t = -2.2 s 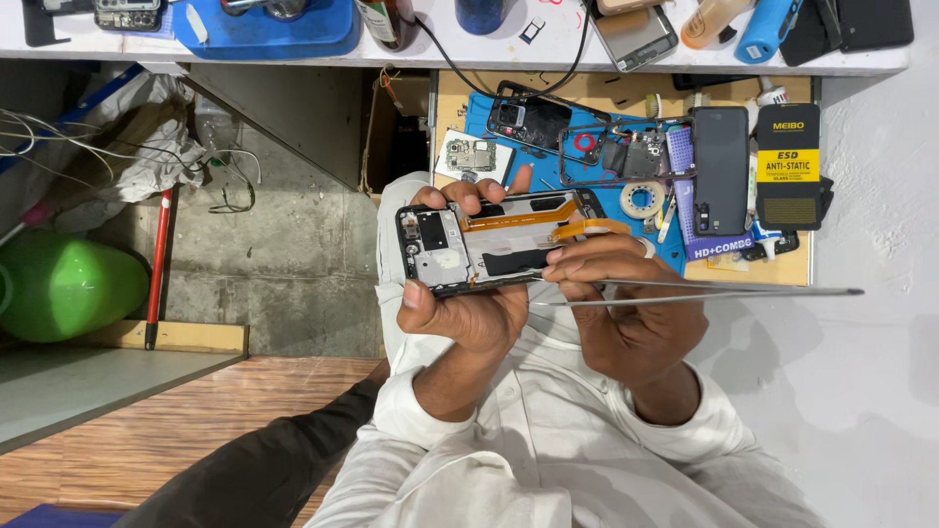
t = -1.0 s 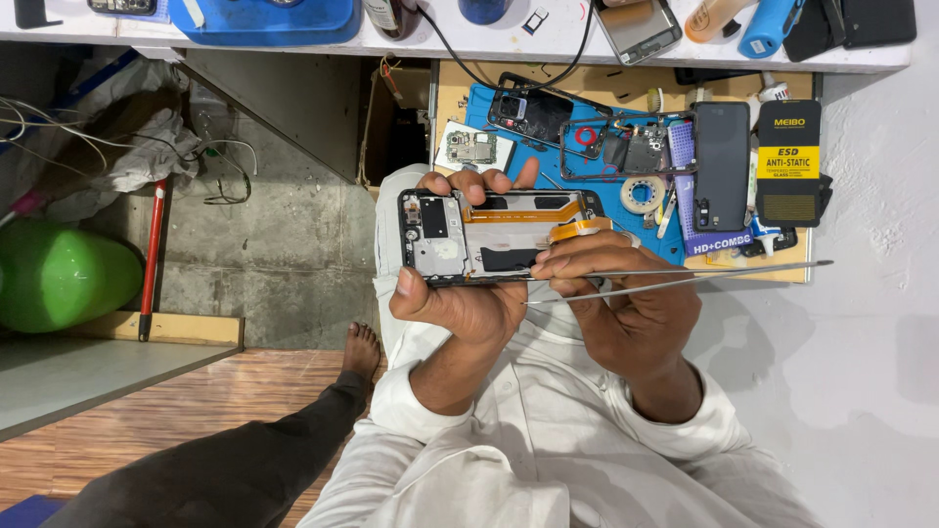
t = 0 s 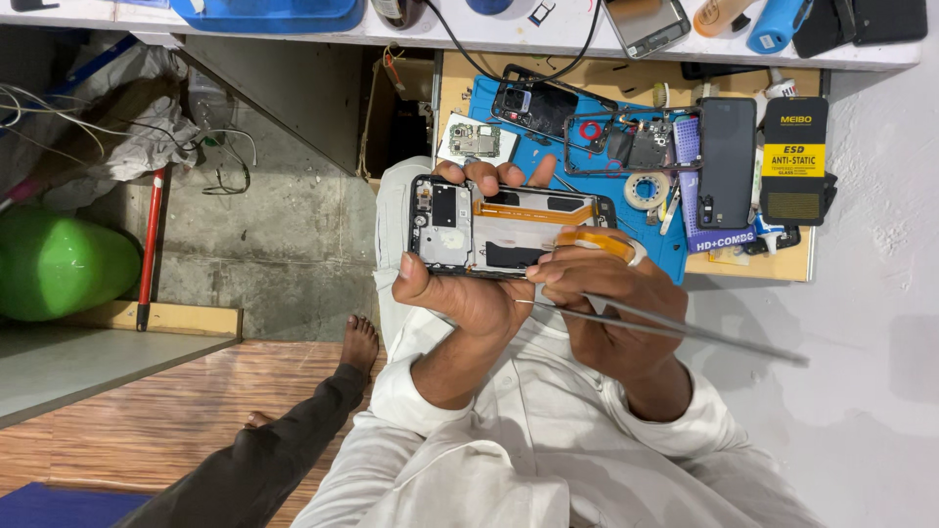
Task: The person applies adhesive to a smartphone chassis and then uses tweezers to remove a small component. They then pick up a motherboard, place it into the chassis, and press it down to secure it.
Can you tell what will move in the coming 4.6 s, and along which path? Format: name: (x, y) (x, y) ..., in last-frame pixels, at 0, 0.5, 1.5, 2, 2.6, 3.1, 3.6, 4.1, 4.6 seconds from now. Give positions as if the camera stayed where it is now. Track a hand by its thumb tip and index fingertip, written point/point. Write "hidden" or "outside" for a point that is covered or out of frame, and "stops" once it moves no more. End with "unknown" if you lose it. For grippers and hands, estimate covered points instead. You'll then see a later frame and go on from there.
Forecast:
phone chassis with orange ribbon cable: (511, 230) (506, 231) (502, 229) (508, 223) (517, 218) (522, 202) (522, 192) (519, 192) (510, 193)
long metal tweezers: (675, 329) (647, 229) (646, 235) (648, 282) (635, 288) (599, 242) (579, 258) (547, 253) (815, 235)
small thin flex cable: hidden hidden hidden hidden hidden (487, 275) (481, 257) (484, 262) (483, 254)
left hand: (402, 258)/(461, 186) (400, 255)/(464, 184) (407, 252)/(470, 184) (418, 241)/(476, 178) (462, 239)/(480, 173) (437, 187)/(486, 160) (435, 172)/(492, 160) (433, 172)/(491, 163) (413, 176)/(470, 163)
right hand: (547, 277)/(557, 271) (541, 282)/(540, 271) (538, 278)/(538, 269) (529, 281)/(540, 266) (533, 274)/(545, 262) (523, 254)/(521, 244) (507, 248)/(513, 230) (521, 265)/(514, 254) (668, 253)/(675, 240)

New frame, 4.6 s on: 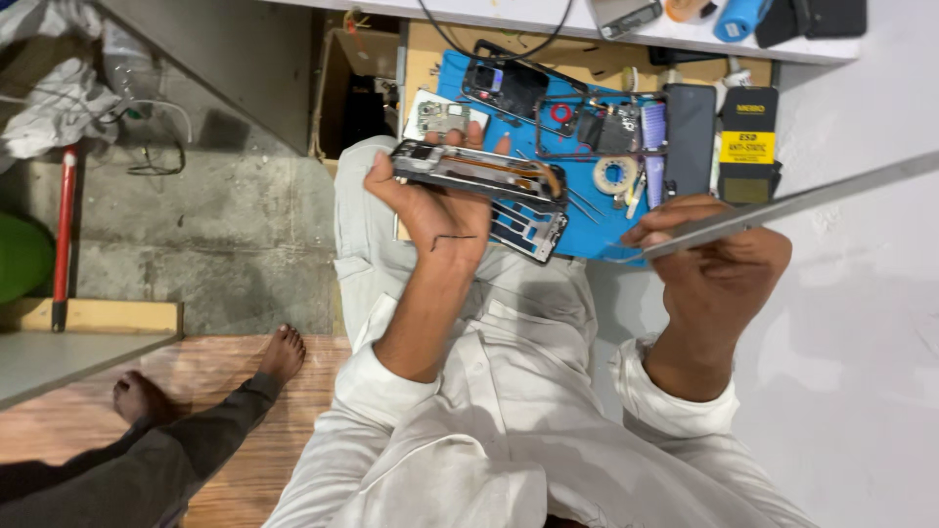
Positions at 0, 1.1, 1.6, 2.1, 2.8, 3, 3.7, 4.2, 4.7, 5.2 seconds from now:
phone chassis with orange ribbon cable: (478, 173) (447, 161) (444, 166) (444, 165) (592, 181) (641, 183) (702, 177) (695, 180) (702, 166) (702, 166)
long metal tweezers: (778, 210) (584, 181) stops
small thin flex cable: (452, 238) (424, 227) (421, 239) (546, 270) hidden hidden hidden hidden hidden (525, 237)
left hand: (374, 156)/(434, 141) (335, 151)/(394, 129) (335, 161)/(389, 139) (359, 168)/(398, 115) (526, 165)/(551, 127) (571, 172)/(577, 146) (532, 184)/(547, 171) (529, 203)/(544, 191) (551, 227)/(561, 200) (511, 240)/(502, 212)
right hand: (643, 232)/(649, 219) (570, 236)/(572, 225) (442, 245)/(437, 224) (535, 272)/(538, 264) (654, 229)/(643, 229) (701, 233)/(690, 230) (720, 238)/(707, 236) (697, 246)/(691, 247) (684, 228)/(682, 229) (543, 240)/(549, 238)

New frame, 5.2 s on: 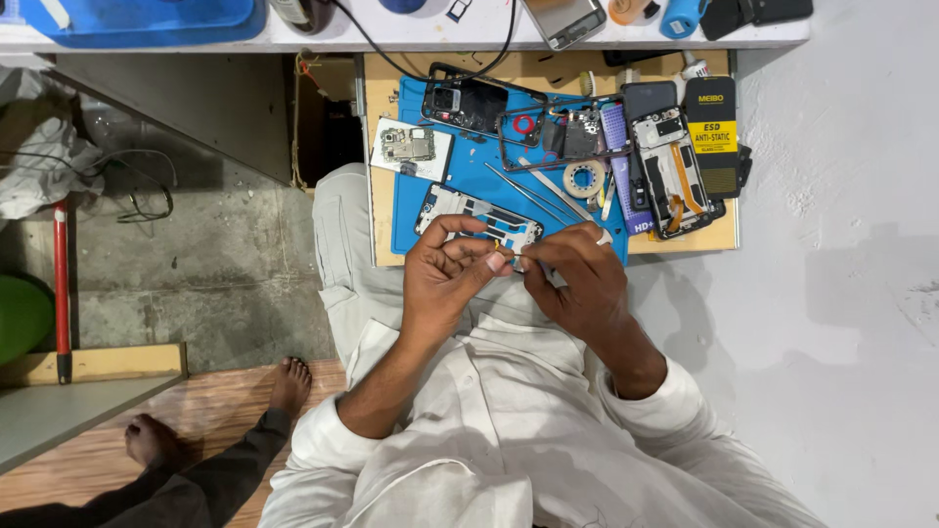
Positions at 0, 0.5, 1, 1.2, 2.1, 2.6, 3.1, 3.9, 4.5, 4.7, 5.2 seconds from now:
small thin flex cable: (508, 254) (473, 293) (474, 295) (472, 297) hidden hidden hidden hidden (506, 292) stops
phone frame with blue stripes: (481, 223) (481, 223) (481, 223) (481, 223) (481, 223) (494, 237) (503, 224) stops
left hand: (494, 257)/(484, 230) (453, 290)/(446, 268) (452, 284)/(443, 254) (450, 287)/(444, 255) (418, 229)/(412, 204) (439, 243)/(423, 225) (438, 247)/(410, 210) (454, 238)/(459, 192) (465, 263)/(444, 180) (468, 266)/(443, 178) (463, 265)/(426, 175)
right hand: (524, 256)/(529, 254) (487, 302)/(490, 296) (489, 302)/(494, 295) (486, 306)/(491, 298) (551, 257)/(550, 253) (559, 253)/(556, 248) (589, 199)/(590, 190) (595, 187)/(594, 179) (525, 289)/(539, 282) (522, 293)/(537, 284) (517, 293)/(534, 286)

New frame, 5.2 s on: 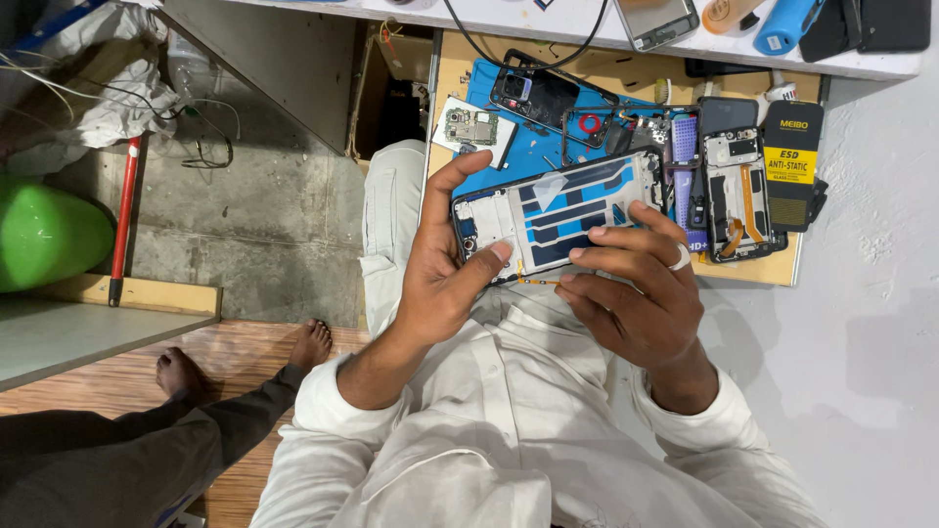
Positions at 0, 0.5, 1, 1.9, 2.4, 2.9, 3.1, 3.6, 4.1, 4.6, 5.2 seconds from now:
small thin flex cable: (538, 282) (533, 283) (532, 282) (531, 280) (531, 276) (519, 251) (512, 237) stops
phone frame with blue stripes: (556, 217) (552, 217) (551, 215) (553, 217) (549, 216) (534, 190) (530, 175) (530, 165) (534, 178) stops
left hand: (505, 251)/(482, 158) (509, 266)/(480, 160) (507, 266)/(479, 164) (509, 263)/(481, 173) (507, 261)/(481, 178) (488, 239)/(455, 154) (477, 227)/(449, 153) (482, 227)/(452, 162) (485, 234)/(454, 168) (485, 237)/(457, 172) (481, 237)/(459, 178)
right hand: (553, 287)/(572, 282) (552, 289)/(565, 279) (549, 287)/(565, 282) (548, 282)/(564, 280) (549, 278)/(563, 276) (551, 260)/(583, 242) (568, 258)/(640, 219) (513, 249)/(539, 193) (522, 244)/(540, 206) (521, 246)/(535, 213) (549, 233)/(552, 216)

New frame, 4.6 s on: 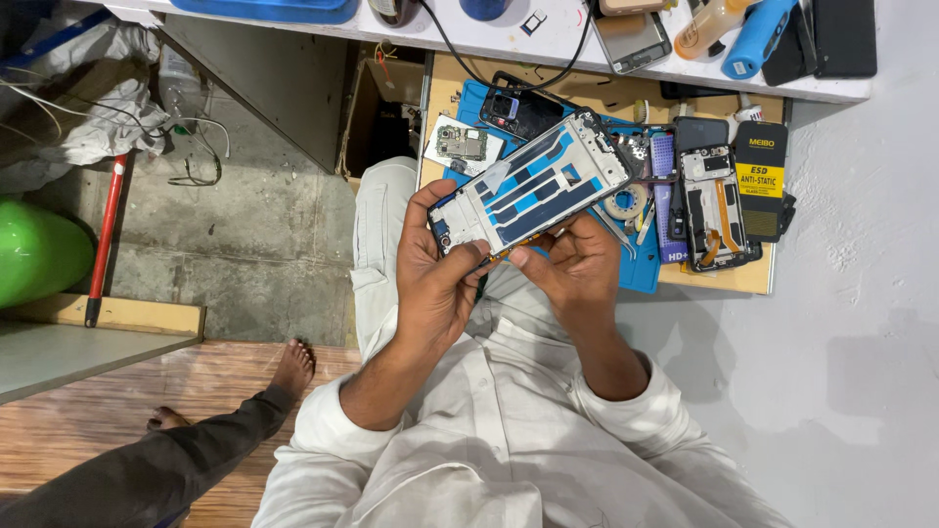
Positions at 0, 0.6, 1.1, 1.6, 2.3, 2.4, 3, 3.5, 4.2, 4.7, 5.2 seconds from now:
small thin flex cable: (514, 248) (511, 247) (510, 246) (507, 249) (509, 248) (509, 249) (513, 256) (528, 263) hidden hidden hidden
phone frame with blue stripes: (530, 188) (526, 191) (523, 184) (523, 185) (524, 189) (524, 188) (525, 190) (554, 204) (574, 200) (563, 207) (561, 210)
left hand: (480, 244)/(452, 182) (476, 244)/(454, 188) (479, 243)/(447, 191) (478, 244)/(449, 191) (478, 248)/(451, 192) (478, 248)/(450, 193) (487, 250)/(453, 198) (498, 257)/(483, 205) (540, 252)/(461, 156) (528, 249)/(463, 165) (527, 254)/(462, 168)
right hand: (515, 253)/(527, 220) (540, 240)/(543, 224) (536, 235)/(541, 224) (537, 236)/(538, 224) (539, 237)/(543, 228) (538, 238)/(542, 229) (541, 236)/(587, 189) (552, 236)/(640, 131) (573, 237)/(674, 152) (564, 244)/(662, 157) (561, 250)/(661, 158)

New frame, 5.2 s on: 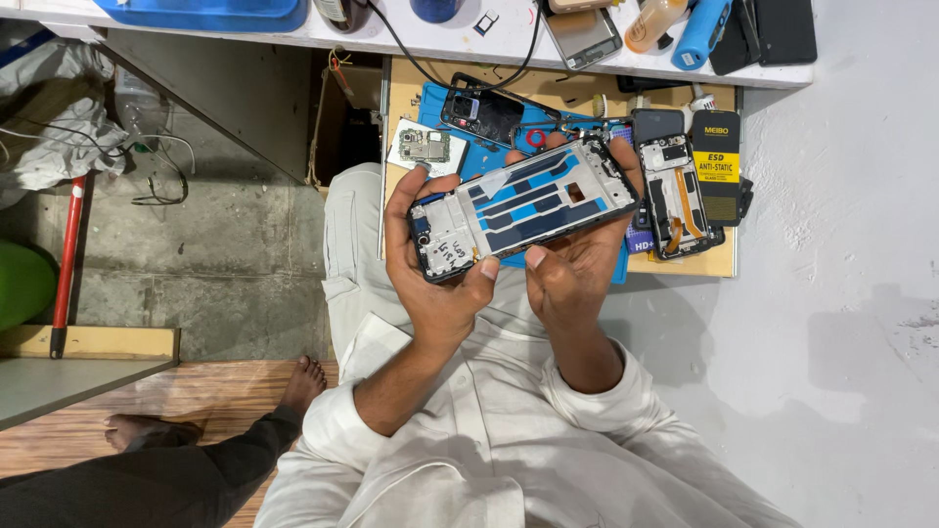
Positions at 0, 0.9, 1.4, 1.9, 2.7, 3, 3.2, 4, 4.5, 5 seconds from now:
phone frame with blue stripes: (522, 208) (530, 217) (527, 218) (529, 219) (536, 216) (537, 220) (536, 220) (537, 223) (536, 221) (535, 216)
left hand: (492, 254)/(421, 172) (509, 269)/(420, 184) (507, 271)/(421, 189) (511, 271)/(423, 188) (499, 280)/(426, 186) (500, 282)/(427, 190) (500, 285)/(427, 192) (503, 283)/(431, 197) (500, 284)/(428, 195) (489, 264)/(423, 136)
right hand: (524, 249)/(616, 150) (534, 259)/(624, 153) (530, 252)/(621, 151) (526, 264)/(623, 152) (528, 268)/(633, 150) (511, 273)/(637, 156) (512, 274)/(637, 158) (510, 281)/(646, 166) (512, 282)/(645, 171) (603, 231)/(642, 161)

